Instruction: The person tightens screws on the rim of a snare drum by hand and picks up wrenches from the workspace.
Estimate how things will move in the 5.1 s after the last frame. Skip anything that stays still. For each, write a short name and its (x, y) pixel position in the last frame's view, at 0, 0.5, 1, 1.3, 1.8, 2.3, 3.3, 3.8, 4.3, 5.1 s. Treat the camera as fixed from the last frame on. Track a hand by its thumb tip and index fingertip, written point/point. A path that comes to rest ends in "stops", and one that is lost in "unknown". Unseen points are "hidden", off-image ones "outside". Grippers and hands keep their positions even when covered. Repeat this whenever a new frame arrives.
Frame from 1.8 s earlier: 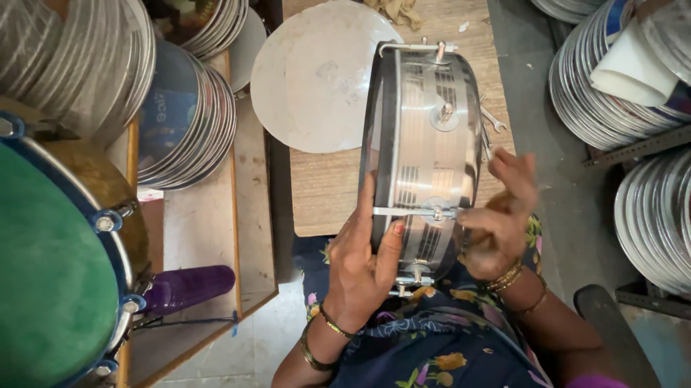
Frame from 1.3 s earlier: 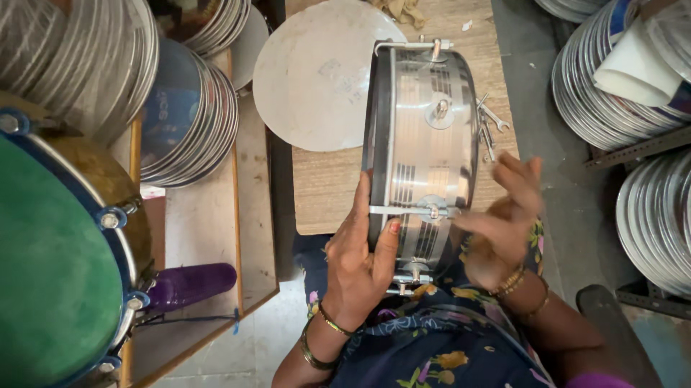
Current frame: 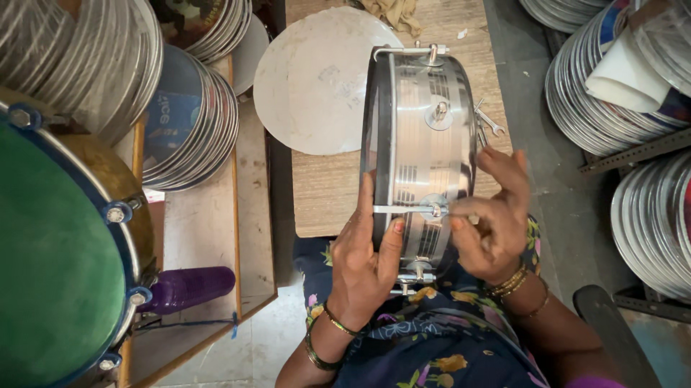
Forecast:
right hand: (455, 215)/(455, 199) (493, 255)/(455, 204) (479, 247)/(457, 210) (479, 241)/(457, 201) (448, 222)/(457, 204) (453, 219)/(455, 201) (442, 217)/(448, 201) (440, 212)/(445, 199) (435, 221)/(453, 195) (442, 204)/(450, 196)

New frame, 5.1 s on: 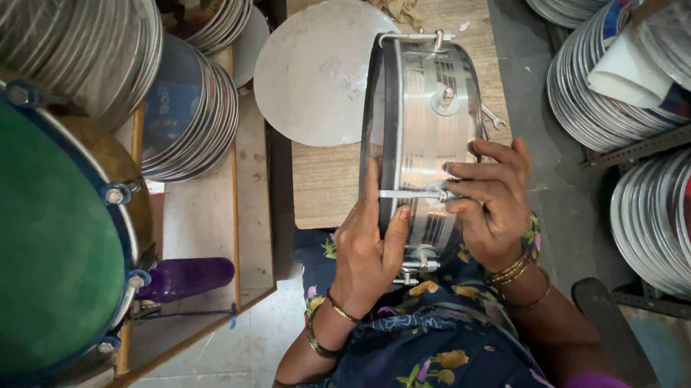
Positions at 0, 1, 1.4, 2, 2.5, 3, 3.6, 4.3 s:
steel snare drum: (423, 151) (423, 155) (424, 154) (421, 146) (405, 140) (405, 142) (413, 145) (411, 168)
long silver tension nut: (453, 196) (453, 200) (452, 196) (449, 181) (432, 133) (429, 130) (443, 165) (423, 236)
left hand: (404, 207)/(366, 160) (409, 270)/(374, 172) (402, 216)/(382, 167) (400, 204)/(373, 152) (382, 163)/(350, 113) (382, 162)/(350, 119) (391, 194)/(359, 144) (368, 196)/(342, 149)
right hand: (445, 196)/(453, 189) (442, 201)/(448, 188) (443, 203)/(445, 183) (443, 179)/(451, 171) (421, 227)/(431, 215) (424, 215)/(429, 209) (449, 235)/(455, 196) (499, 163)/(502, 145)

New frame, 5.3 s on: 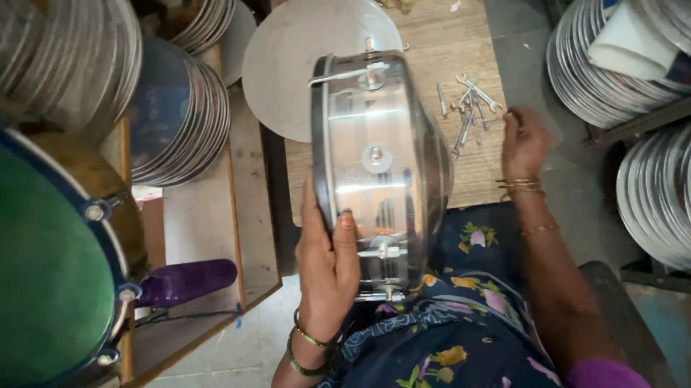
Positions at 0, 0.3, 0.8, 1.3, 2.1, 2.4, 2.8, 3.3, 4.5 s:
steel snare drum: (378, 172) (381, 181) (376, 189) (371, 197) (380, 175) (381, 169) (379, 179) (394, 181) (389, 179)
hooked metal tension rod: hidden (488, 113) hidden hidden (365, 166) (348, 174) (352, 185) (378, 191) (387, 196)
long silver tension nut: (394, 251) (400, 259) (405, 273) (405, 279) (400, 263) (397, 266) (409, 272) (421, 279) (418, 282)
long silver tension nut: hidden hidden hidden hidden hidden hidden hidden (483, 121) (443, 192)
left hand: (343, 215)/(309, 172) (351, 221)/(313, 172) (367, 232)/(331, 181) (369, 237)/(336, 180) (354, 224)/(302, 175) (344, 216)/(292, 167) (351, 225)/(301, 178) (369, 237)/(322, 183) (378, 242)/(333, 192)
right hand: (507, 116)/(512, 109) (532, 78)/(541, 64) (341, 181)/(326, 152) (333, 190)/(329, 167) (474, 96)/(462, 68) (507, 112)/(508, 101) (476, 148)/(477, 140) (487, 130)/(487, 117) (438, 198)/(445, 180)

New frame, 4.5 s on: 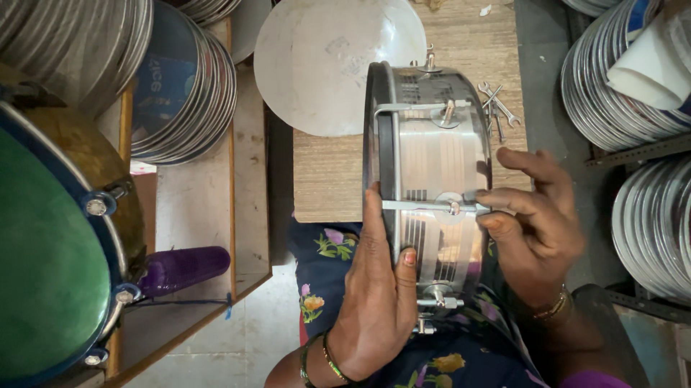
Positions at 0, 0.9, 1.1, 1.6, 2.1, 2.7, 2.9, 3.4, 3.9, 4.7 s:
hooked metal tension rod: (423, 206) (428, 211) (426, 211) (425, 211) (427, 212) (425, 213) (424, 214) (415, 211) stops
long silver tension nut: (483, 208) (484, 216) (482, 215) (483, 214) (483, 219) (482, 219) (482, 218) (473, 212) stops
left hand: (408, 253)/(365, 195) (411, 255)/(370, 197) (410, 256)/(368, 199) (409, 257)/(368, 198) (409, 258)/(370, 198) (408, 258)/(369, 200) (408, 259)/(366, 200) (400, 259)/(357, 201) (395, 261)/(351, 204) (403, 265)/(358, 209)
right hand: (478, 215)/(485, 195) (467, 225)/(480, 201) (466, 224)/(480, 198) (463, 231)/(480, 196) (468, 238)/(487, 211) (474, 226)/(480, 205) (477, 227)/(483, 202) (464, 222)/(474, 200) stops

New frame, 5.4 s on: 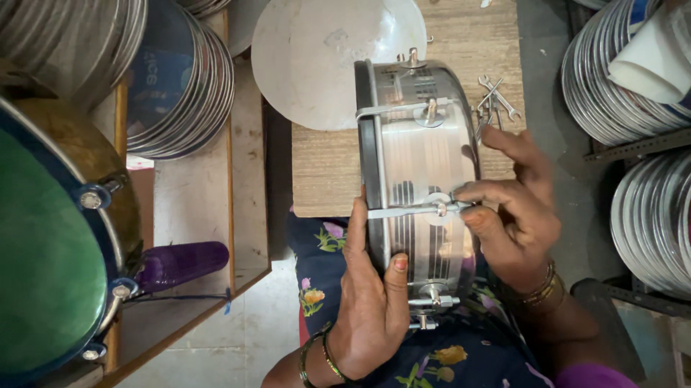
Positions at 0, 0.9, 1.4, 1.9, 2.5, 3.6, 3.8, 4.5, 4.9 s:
right hand: (459, 215)/(464, 191) (470, 226)/(474, 202) (468, 209)/(461, 191) (461, 217)/(464, 193) (460, 216)/(465, 196) (469, 221)/(470, 202) (466, 215)/(468, 199) (462, 203)/(482, 175) (473, 171)/(495, 121)

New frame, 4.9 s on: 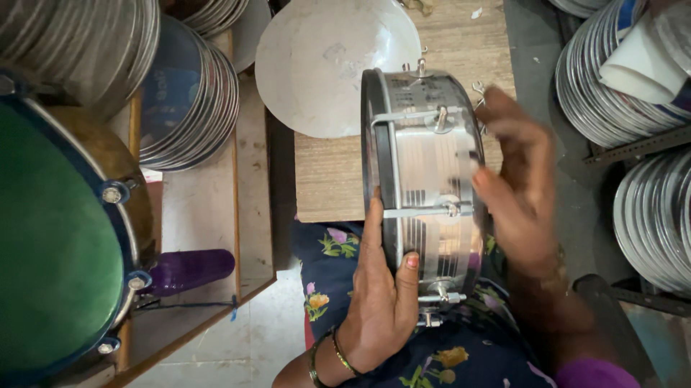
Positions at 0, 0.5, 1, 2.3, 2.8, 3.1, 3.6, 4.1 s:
right hand: (471, 169)/(489, 122) (464, 203)/(492, 155) (460, 222)/(466, 209) (465, 207)/(468, 194) (454, 204)/(459, 189) (452, 215)/(457, 193) stops

